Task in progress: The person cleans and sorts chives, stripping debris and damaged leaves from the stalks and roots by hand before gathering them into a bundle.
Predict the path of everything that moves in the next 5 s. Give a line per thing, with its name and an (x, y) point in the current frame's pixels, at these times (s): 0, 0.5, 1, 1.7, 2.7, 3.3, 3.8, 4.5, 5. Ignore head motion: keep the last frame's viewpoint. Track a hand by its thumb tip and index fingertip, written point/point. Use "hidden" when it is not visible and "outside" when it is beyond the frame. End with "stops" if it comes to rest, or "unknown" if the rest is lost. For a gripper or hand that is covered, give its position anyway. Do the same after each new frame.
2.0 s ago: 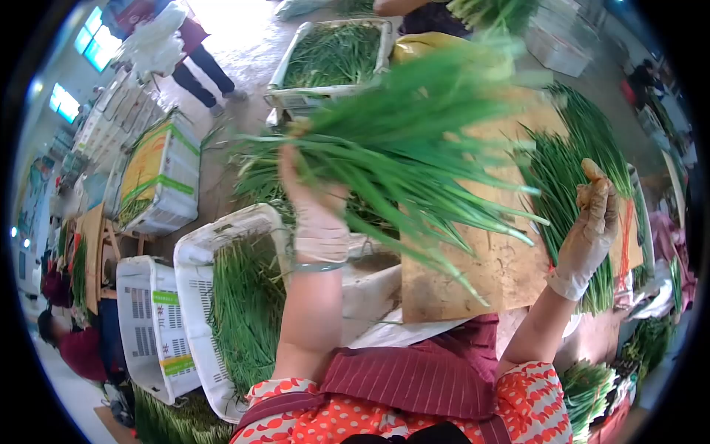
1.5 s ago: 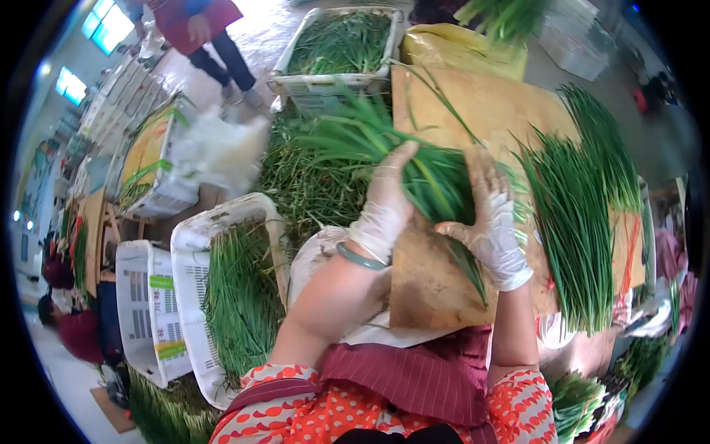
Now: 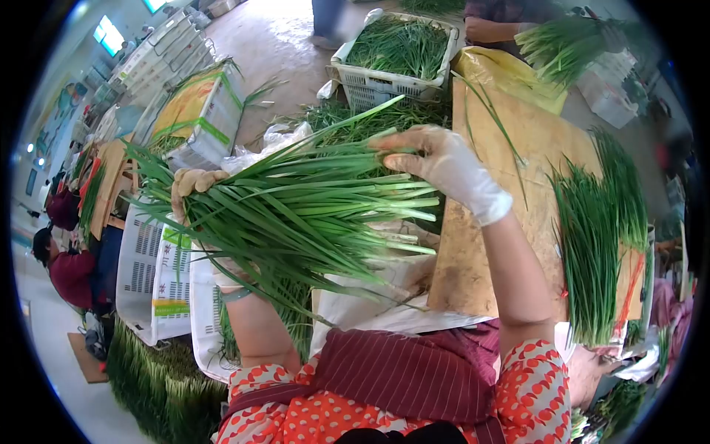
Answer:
bunch of green chives: (291, 205) (267, 217) (255, 229) (265, 228) (251, 246) (254, 243) (242, 244) (262, 193) (316, 159)
left hand: (175, 190)/(181, 202) (162, 226)/(165, 232) (154, 246)/(157, 250) (162, 233)/(168, 245) (147, 253)/(146, 263) (151, 254)/(152, 265) (146, 259)/(149, 271) (169, 196)/(182, 177) (216, 142)/(233, 126)
right hand: (391, 165)/(385, 140) (425, 113)/(415, 115) (341, 191)/(327, 169) (410, 140)/(397, 139) (349, 187)/(338, 177) (356, 187)/(357, 188) (385, 154)/(382, 130) (402, 182)/(397, 181) (391, 216)/(381, 209)

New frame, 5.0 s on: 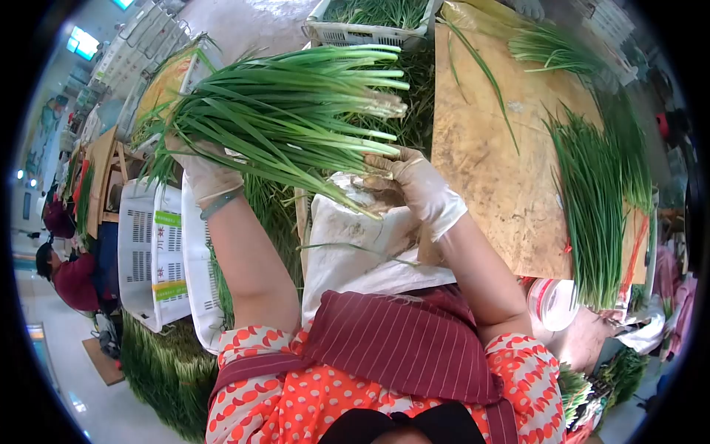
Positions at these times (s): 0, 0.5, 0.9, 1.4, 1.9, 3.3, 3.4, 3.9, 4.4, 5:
bunch of green chives: (283, 111) (280, 113) (255, 132) (252, 140) (244, 136) (244, 157) (243, 161) (235, 158) (233, 153) (222, 156)
left hand: (176, 111)/(193, 92) (161, 127)/(175, 101) (164, 145)/(172, 129) (169, 139)/(171, 124) (170, 145)/(167, 138) (153, 175)/(157, 156) (153, 174)/(159, 154) (146, 171)/(154, 146) (144, 169)/(152, 144) (138, 178)/(144, 158)
right hand: (366, 161)/(356, 155) (387, 128)/(376, 120) (443, 109)/(441, 103) (333, 85)/(328, 86) (382, 107)/(378, 104) (323, 135)/(322, 130) (308, 144)/(307, 135) (297, 156)/(294, 160) (312, 117)/(305, 127) (388, 108)/(388, 100)

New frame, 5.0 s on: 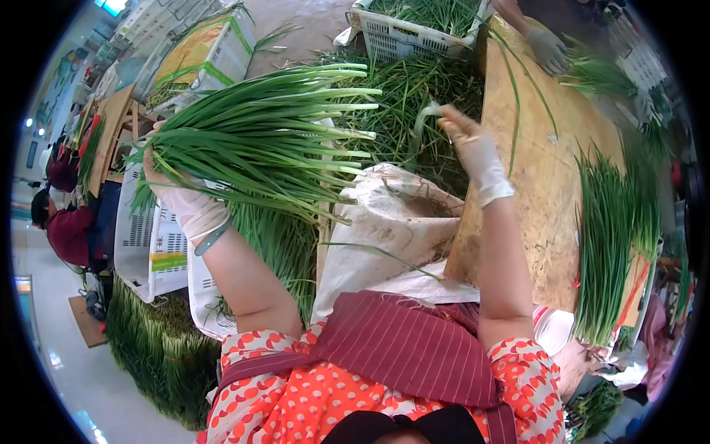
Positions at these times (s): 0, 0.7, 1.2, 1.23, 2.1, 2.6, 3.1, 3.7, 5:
bunch of green chives: (255, 133) (258, 129) (275, 117) (275, 116) (273, 78) (290, 55) (312, 23) (305, 19) (321, 37)
left hand: (155, 144)/(165, 122) (159, 116)/(170, 98) (154, 109)/(166, 81) (155, 108)/(168, 79) (168, 64)/(183, 49) (204, 12)/(218, 8) outside outside outside
right hand: (445, 118)/(443, 109) (377, 128)/(367, 133) (369, 140)/(360, 133) (375, 134)/(365, 127) (369, 146)/(364, 131) (414, 117)/(402, 117) (421, 112)/(412, 113) (447, 125)/(456, 93) (438, 103)/(436, 85)

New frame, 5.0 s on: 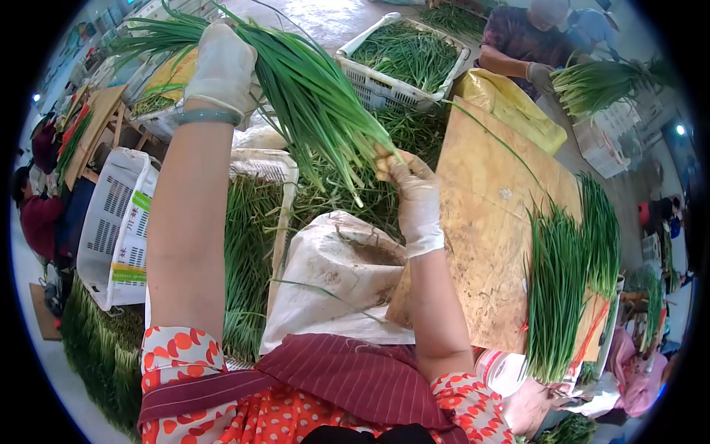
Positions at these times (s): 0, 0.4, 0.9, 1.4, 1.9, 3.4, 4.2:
bunch of green chives: (297, 87) (310, 106) (308, 108) (274, 89) (308, 84) (259, 177) (250, 195)
left hand: (235, 22)/(238, 22) (245, 35)/(251, 39) (235, 37)/(241, 40) (220, 60)/(210, 50) (278, 9)/(284, 8) (167, 150)/(174, 141) (157, 177)/(162, 174)
right hand: (386, 162)/(389, 144) (439, 142)/(421, 133) (423, 148)/(411, 153) (515, 182)/(508, 176) (334, 160)/(407, 78) (339, 172)/(335, 136) (392, 149)/(381, 146)

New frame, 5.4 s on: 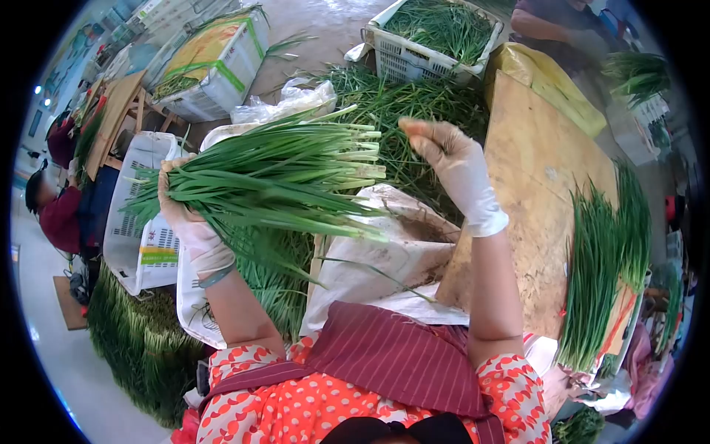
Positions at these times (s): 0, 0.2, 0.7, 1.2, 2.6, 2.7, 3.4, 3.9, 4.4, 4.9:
bunch of green chives: (261, 174) (264, 177) (270, 185) (267, 181) (262, 188) (264, 187) (275, 181) (284, 180) (276, 178) (285, 182)
left hand: (166, 170)/(172, 166) (167, 169)/(173, 162) (175, 171)/(181, 157) (174, 175)/(176, 163) (173, 177)/(176, 168) (174, 176)/(177, 167) (181, 177)/(188, 165) (187, 170)/(193, 161) (179, 174)/(184, 164) (182, 162)/(190, 155)
right hand: (403, 159)/(397, 142) (368, 145)/(362, 125) (405, 114)/(388, 117) (379, 156)/(392, 115) (360, 174)/(357, 164) (362, 170)/(360, 164) (373, 172)/(363, 132) (373, 152)/(368, 138) (460, 129)/(468, 106) (410, 119)/(396, 125)

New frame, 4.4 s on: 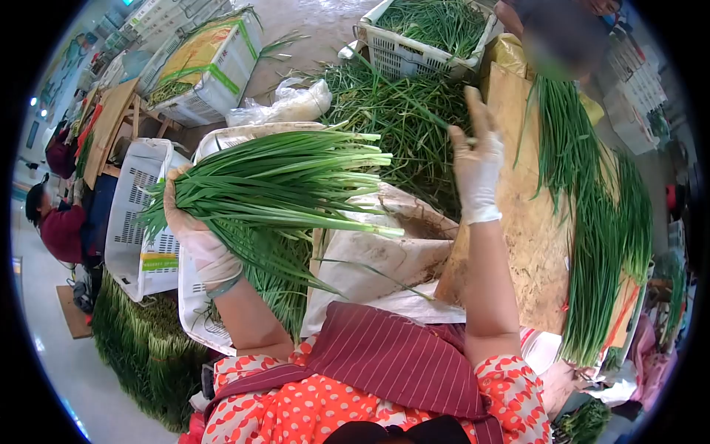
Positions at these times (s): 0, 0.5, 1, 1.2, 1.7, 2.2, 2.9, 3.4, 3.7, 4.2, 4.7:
bunch of green chives: (268, 181) (277, 186) (335, 58) (485, 71) (487, 227) (467, 248) (465, 247) (456, 247) stops
left hand: (172, 181)/(176, 171) (174, 170)/(180, 163) (170, 35)/(199, 7) outside (449, 143)/(455, 146) (450, 167)/(451, 167) (439, 162)/(447, 162) (434, 168)/(438, 167) stops
right hand: (453, 124)/(460, 100) (401, 116)/(386, 123) (379, 191)/(399, 131) (406, 175)/(429, 125) (526, 302)/(526, 298) (612, 330)/(608, 324) (542, 249)/(544, 243) (587, 235)/(584, 232) (598, 221)/(604, 205) (533, 243)/(534, 240) (531, 246)/(535, 238)

